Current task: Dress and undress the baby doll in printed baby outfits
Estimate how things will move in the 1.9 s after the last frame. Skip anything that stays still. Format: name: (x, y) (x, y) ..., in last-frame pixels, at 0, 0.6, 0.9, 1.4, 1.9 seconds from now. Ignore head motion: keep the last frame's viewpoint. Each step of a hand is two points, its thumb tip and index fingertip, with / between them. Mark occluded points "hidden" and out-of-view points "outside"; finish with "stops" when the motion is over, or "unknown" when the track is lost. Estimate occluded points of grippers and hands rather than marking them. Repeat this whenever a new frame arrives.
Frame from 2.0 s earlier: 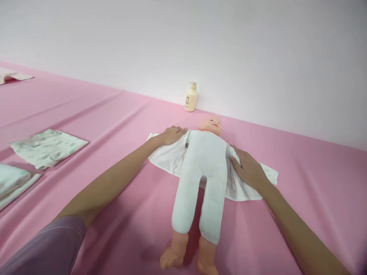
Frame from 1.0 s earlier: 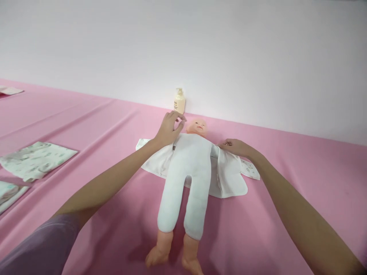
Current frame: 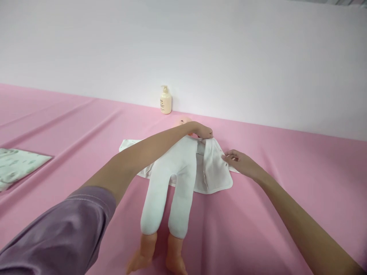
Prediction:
left hand: (210, 140)/(210, 141) (212, 143)/(213, 143) (211, 142)/(213, 141) (200, 143)/(206, 142) (205, 141)/(205, 143)
right hand: (222, 155)/(224, 157) (228, 174)/(242, 185) (236, 179)/(245, 184) (203, 198)/(198, 176) unknown

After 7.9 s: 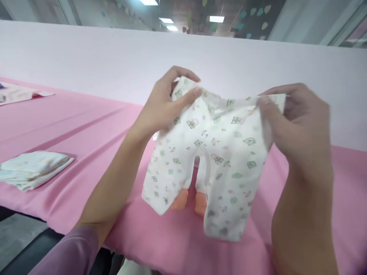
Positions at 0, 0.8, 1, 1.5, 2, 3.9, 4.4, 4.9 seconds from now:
white printed baby pants: (211, 145) (196, 149) (196, 148) (198, 147) (200, 146) (212, 141) (227, 145) (228, 141)
left hand: (210, 88)/(201, 83) (215, 113)/(209, 112) (216, 113)/(208, 110) (215, 95)/(203, 95) (210, 87)/(202, 89) (210, 129)/(203, 125) (208, 161)/(214, 147) (213, 154)/(213, 147)
right hand: (265, 98)/(261, 97) (211, 141)/(215, 144) (212, 138)/(225, 145) (209, 142)/(205, 124) (203, 159)/(194, 148) (222, 146)/(220, 150) (228, 132)/(221, 130) (249, 147)/(228, 145)

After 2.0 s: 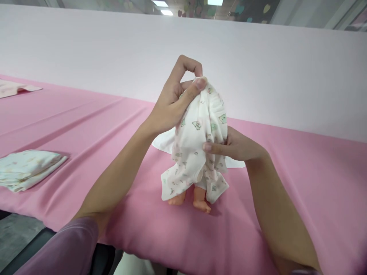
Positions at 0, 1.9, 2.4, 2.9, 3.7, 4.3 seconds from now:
white printed baby pants: (198, 141) (210, 135) (227, 140) (228, 135) (192, 204) (185, 210)
left hand: (208, 75)/(200, 78) (208, 123)/(200, 119) (206, 157)/(212, 142) (212, 151)/(211, 143) (179, 188)/(179, 190) (169, 195)/(168, 201)
right hand: (201, 155)/(192, 144) (221, 142)/(219, 145) (228, 126)/(220, 124) (251, 141)/(227, 139) (190, 183)/(189, 184) (185, 193)/(187, 187)

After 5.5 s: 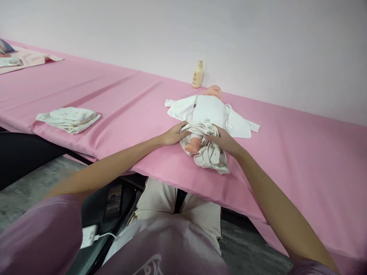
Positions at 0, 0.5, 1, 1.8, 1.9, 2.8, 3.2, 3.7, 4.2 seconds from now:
white printed baby pants: (205, 145) (204, 145) (204, 144) (203, 142) (204, 142) (205, 142) (205, 142) (205, 141) (210, 139)
left hand: (194, 130)/(192, 128) (193, 119)/(195, 123) (206, 125)/(201, 123) (207, 121)/(205, 120) (207, 122)/(205, 121) (210, 124)/(202, 125) (210, 116)/(203, 122) (211, 126)/(211, 124) (210, 130)/(209, 128)
right hand: (204, 135)/(202, 130) (211, 131)/(209, 130) (211, 135)/(214, 141) (209, 133)/(209, 130) (213, 129)/(213, 125) (212, 127)/(216, 127) (214, 133)/(219, 131) (213, 124)/(215, 128) (229, 119)/(218, 120)

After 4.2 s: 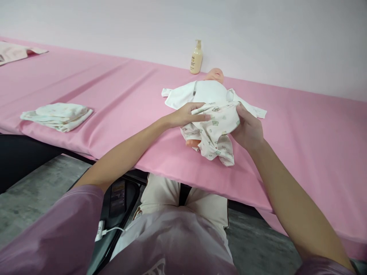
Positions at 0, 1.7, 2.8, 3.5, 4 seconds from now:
right hand: (236, 102)/(223, 106) (218, 115)/(215, 121) (228, 109)/(214, 110) (221, 118)/(211, 114) (217, 132)/(206, 121)

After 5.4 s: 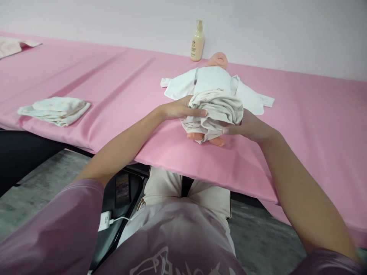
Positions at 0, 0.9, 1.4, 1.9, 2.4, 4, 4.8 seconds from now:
white printed baby pants: (213, 115) (216, 116) (220, 125) (226, 140) (223, 140) (218, 109) (216, 116)
left hand: (209, 116)/(215, 107) (213, 115)/(214, 116) (213, 123)/(219, 119) (216, 138)/(213, 128) (214, 137)/(215, 128) (204, 85)/(202, 85) (203, 85)/(207, 97)
right hand: (219, 127)/(211, 110) (218, 111)/(222, 104) (222, 129)/(226, 127) (233, 144)/(239, 148) (228, 142)/(228, 134) (245, 79)/(242, 93) (235, 89)/(232, 98)

